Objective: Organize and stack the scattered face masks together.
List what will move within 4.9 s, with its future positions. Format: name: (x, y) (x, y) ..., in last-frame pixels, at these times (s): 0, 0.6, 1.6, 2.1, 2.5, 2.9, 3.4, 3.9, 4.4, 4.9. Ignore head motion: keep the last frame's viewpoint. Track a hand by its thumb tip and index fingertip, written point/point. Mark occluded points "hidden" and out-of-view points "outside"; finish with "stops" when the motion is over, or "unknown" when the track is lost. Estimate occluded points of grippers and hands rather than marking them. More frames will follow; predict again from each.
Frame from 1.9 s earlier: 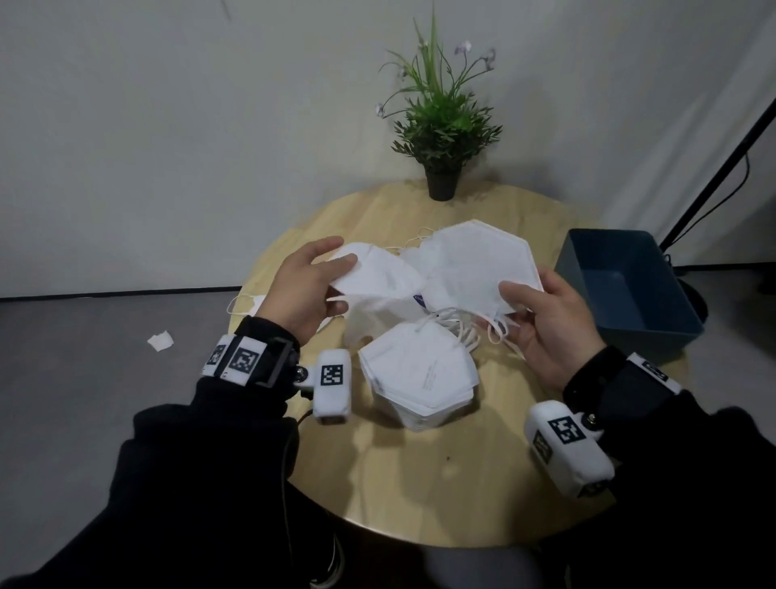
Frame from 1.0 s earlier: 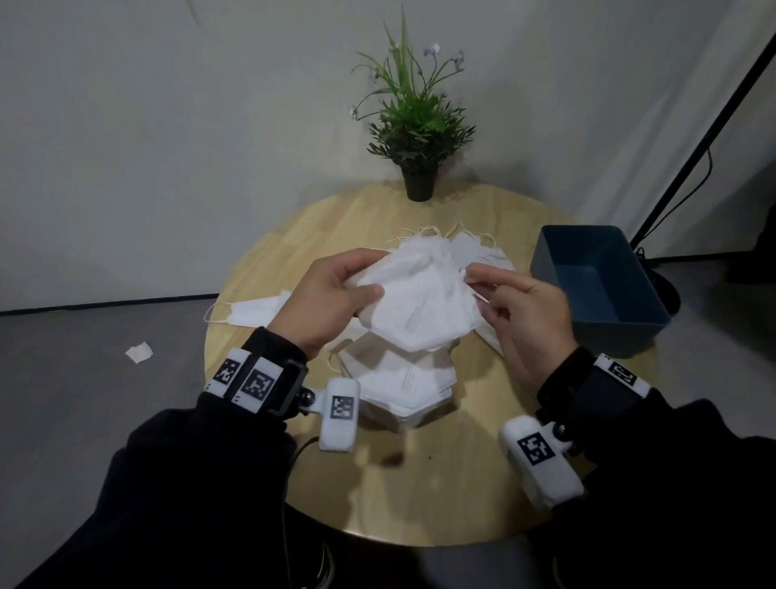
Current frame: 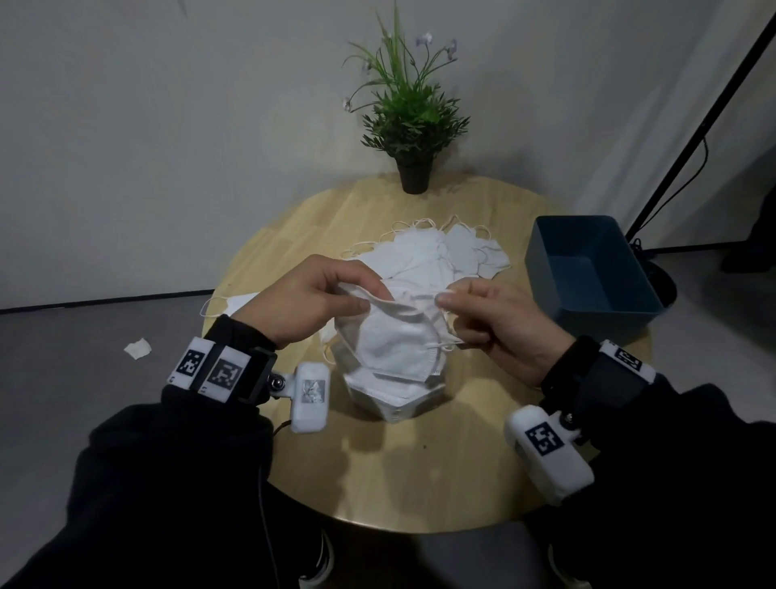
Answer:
white folded KN95 mask: (395, 336) (392, 344) (404, 327) (403, 300) (398, 333) (398, 344) (395, 354) (392, 358) stops
left hand: (367, 302)/(389, 296) (369, 312)/(393, 313) (362, 303)/(401, 268) (359, 302)/(393, 267) (353, 330)/(377, 305) (355, 342)/(368, 316) (353, 388)/(363, 337) (339, 381)/(363, 336) (338, 380)/(359, 335) (337, 386)/(354, 339)
right hand: (438, 302)/(459, 306) (423, 366)/(402, 283) (446, 303)/(454, 316) (449, 293)/(442, 304) (440, 330)/(446, 323) (458, 334)/(458, 354) (436, 386)/(451, 371) (422, 397)/(462, 384) (420, 396)/(461, 388) (419, 412)/(440, 377)

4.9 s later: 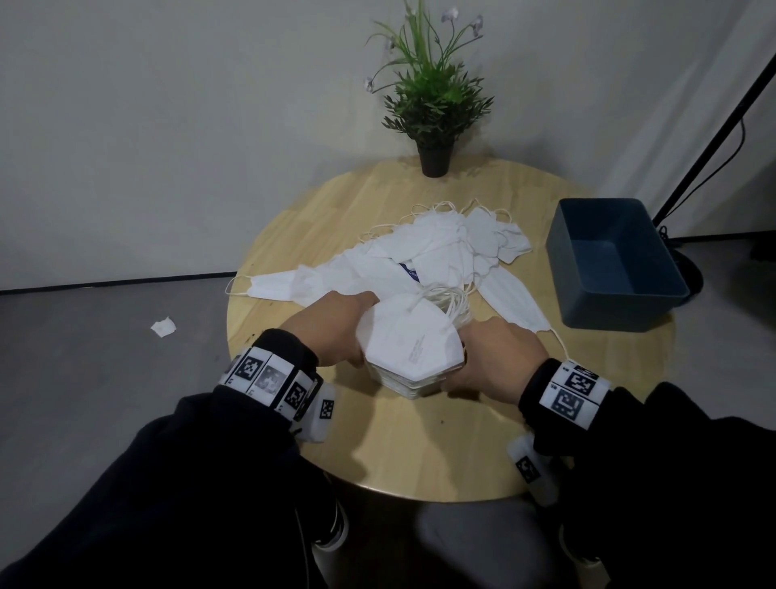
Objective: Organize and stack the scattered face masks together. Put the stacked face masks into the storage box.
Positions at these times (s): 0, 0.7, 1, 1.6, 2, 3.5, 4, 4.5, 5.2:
stack of white KN95 masks: (412, 350) (408, 348) (408, 349) (409, 349) (410, 350) (459, 329) (459, 332) (449, 307) (287, 189)
left hand: (358, 361)/(375, 317) (355, 361)/(367, 327) (357, 344)/(365, 291) (376, 319)/(366, 329) (392, 324)/(385, 305) (463, 389)/(428, 281) (453, 393)/(422, 294) (436, 359)/(417, 295) (329, 207)/(332, 210)
right hand: (438, 387)/(459, 356) (430, 388)/(459, 366) (456, 366)/(465, 337) (453, 362)/(466, 358) (432, 357)/(469, 369) unknown

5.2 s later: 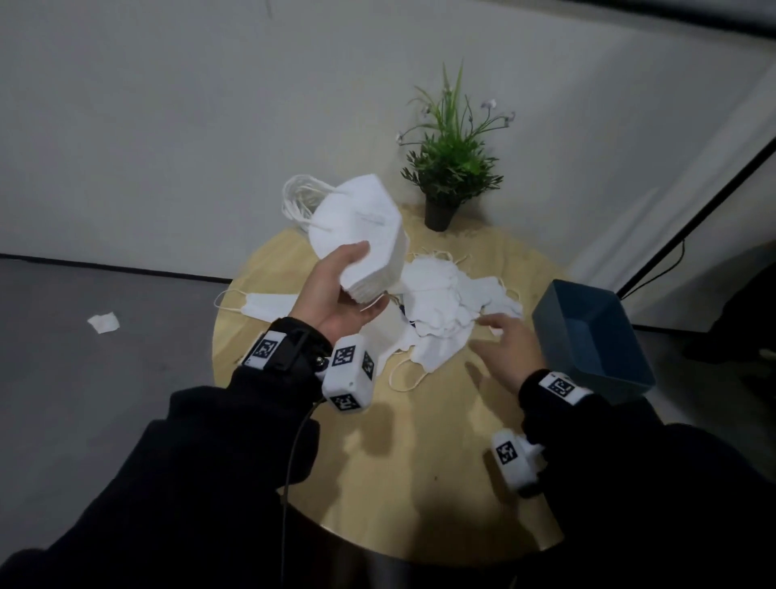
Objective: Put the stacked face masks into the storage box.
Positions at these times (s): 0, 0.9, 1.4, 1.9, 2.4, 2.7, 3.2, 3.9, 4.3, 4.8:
stack of white KN95 masks: (360, 234) (502, 356) (519, 432) (485, 424) (470, 414) (469, 414) (481, 419) (492, 416) (520, 390) (577, 384)
dark blue storage box: (590, 340) (482, 427) (474, 458) (477, 461) (462, 461) (458, 460) (463, 463) (463, 465) (483, 444) (501, 439)
left hand: (372, 251)/(371, 253) (475, 382)/(455, 325) (477, 455)/(474, 366) (464, 384)/(427, 329) (421, 357)/(415, 358) (408, 355)/(419, 368) (422, 367)/(439, 383) (416, 380)/(433, 391) (422, 338)/(434, 358) (557, 402)/(517, 321)
right hand: (472, 342)/(480, 321) (551, 490)/(530, 461) (528, 383)/(520, 394) (516, 354)/(480, 382) (502, 351)/(462, 374) (501, 349)/(462, 374) (503, 352)/(461, 383) (523, 355)/(473, 373) (539, 340)/(495, 355) (548, 337)/(506, 351)

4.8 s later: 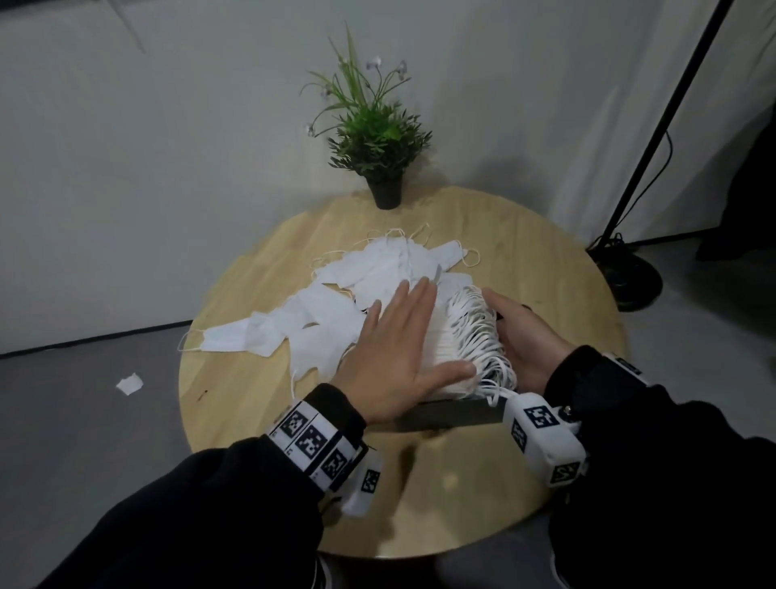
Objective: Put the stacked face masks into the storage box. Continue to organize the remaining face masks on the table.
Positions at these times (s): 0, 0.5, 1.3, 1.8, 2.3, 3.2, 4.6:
stack of white KN95 masks: (449, 346) (445, 345) (501, 296) stops
dark blue storage box: (451, 412) (456, 407) (530, 341) stops
long white KF94 mask: hidden hidden (282, 315) (299, 310) (290, 315) (344, 330) (358, 292)
long white KF94 mask: hidden hidden (366, 334) (366, 334) (366, 334) (366, 345) (405, 388)
small white folded mask: hidden hidden hidden hidden hidden (311, 368) (305, 403)
left hand: (473, 364)/(435, 285) (446, 371)/(405, 288) (336, 335)/(334, 322) (389, 339)/(365, 316) (355, 320)/(365, 314) (393, 399)/(375, 357) (337, 320)/(347, 304)
right hand: (478, 291)/(444, 318) (499, 281)/(477, 323) (398, 362)/(396, 345) (405, 351)/(411, 339) (412, 343)/(409, 347) (384, 361)/(386, 357) (438, 394)/(427, 376)

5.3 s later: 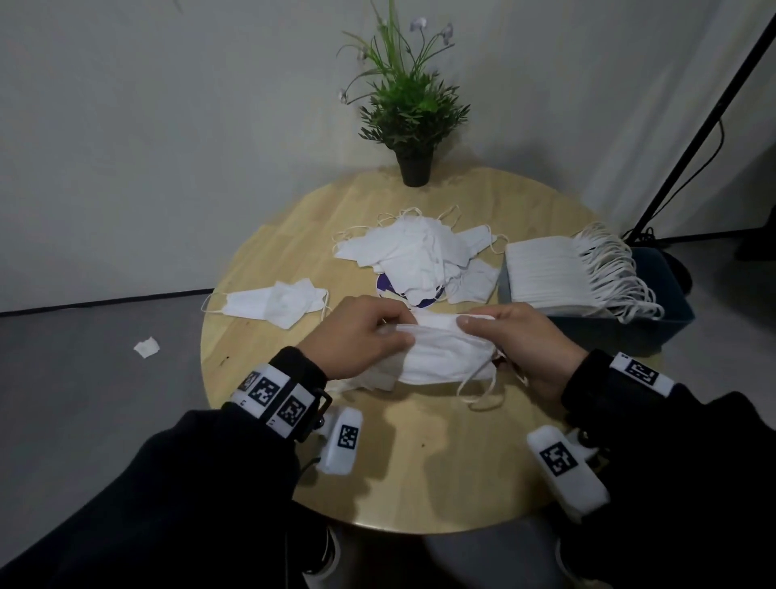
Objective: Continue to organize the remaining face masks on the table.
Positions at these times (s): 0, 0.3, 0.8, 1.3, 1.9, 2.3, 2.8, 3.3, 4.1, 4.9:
long white KF94 mask: (436, 347) (430, 338) (443, 333) (445, 329) (448, 403) (443, 404) stops
long white KF94 mask: (250, 304) (250, 304) (250, 304) (250, 304) (250, 304) (250, 304) (250, 304) (250, 304) (386, 264) (452, 340)
small white folded mask: (293, 301) (293, 301) (293, 301) (293, 301) (293, 301) (293, 301) (309, 300) (382, 316) hidden hidden
left hand: (410, 336)/(412, 338) (402, 327)/(401, 319) (337, 326)/(346, 326) (332, 318)/(334, 307) (349, 396)/(344, 391) (401, 433)/(417, 395) (318, 307)/(320, 295) (341, 309)/(350, 274) (383, 279)/(383, 277) (385, 367)/(350, 370)
right hand: (459, 322)/(447, 329) (467, 301)/(461, 332) (503, 334)/(494, 344) (546, 311)/(544, 318) (514, 391)/(520, 364) (478, 432)/(459, 383) (455, 419)/(449, 363) (419, 361)/(437, 333) (416, 298)/(418, 306) (556, 290)/(570, 302)

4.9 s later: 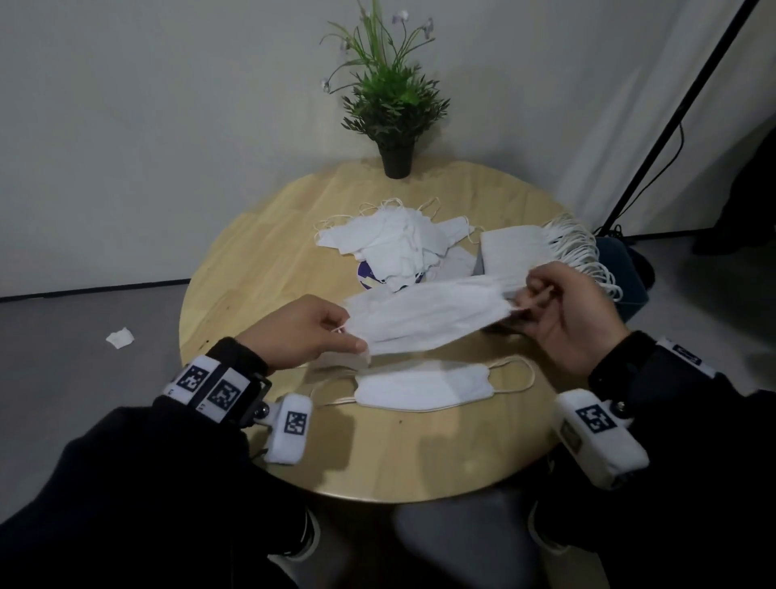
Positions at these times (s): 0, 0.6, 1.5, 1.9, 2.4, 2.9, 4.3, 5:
long white KF94 mask: (427, 316) (404, 345) (422, 383) (424, 383) (425, 388) (412, 393) stops
long white KF94 mask: hidden hidden hidden hidden hidden (410, 227) (361, 246) (394, 275)
long white KF94 mask: hidden hidden hidden hidden hidden hidden (405, 267) (448, 247)
left hand: (364, 346)/(330, 348) (334, 360)/(322, 364) (343, 378)/(337, 376) (383, 408)/(391, 363) (382, 412)/(395, 380) (421, 244)/(393, 226) (361, 270)/(359, 251) (390, 280)/(376, 251)
right hand: (525, 272)/(537, 282) (516, 311)/(525, 321) (515, 359)/(512, 352) (458, 403)/(445, 347) (462, 408)/(446, 369) (429, 343)/(434, 323) (397, 261)/(384, 273) (412, 265)/(413, 258)

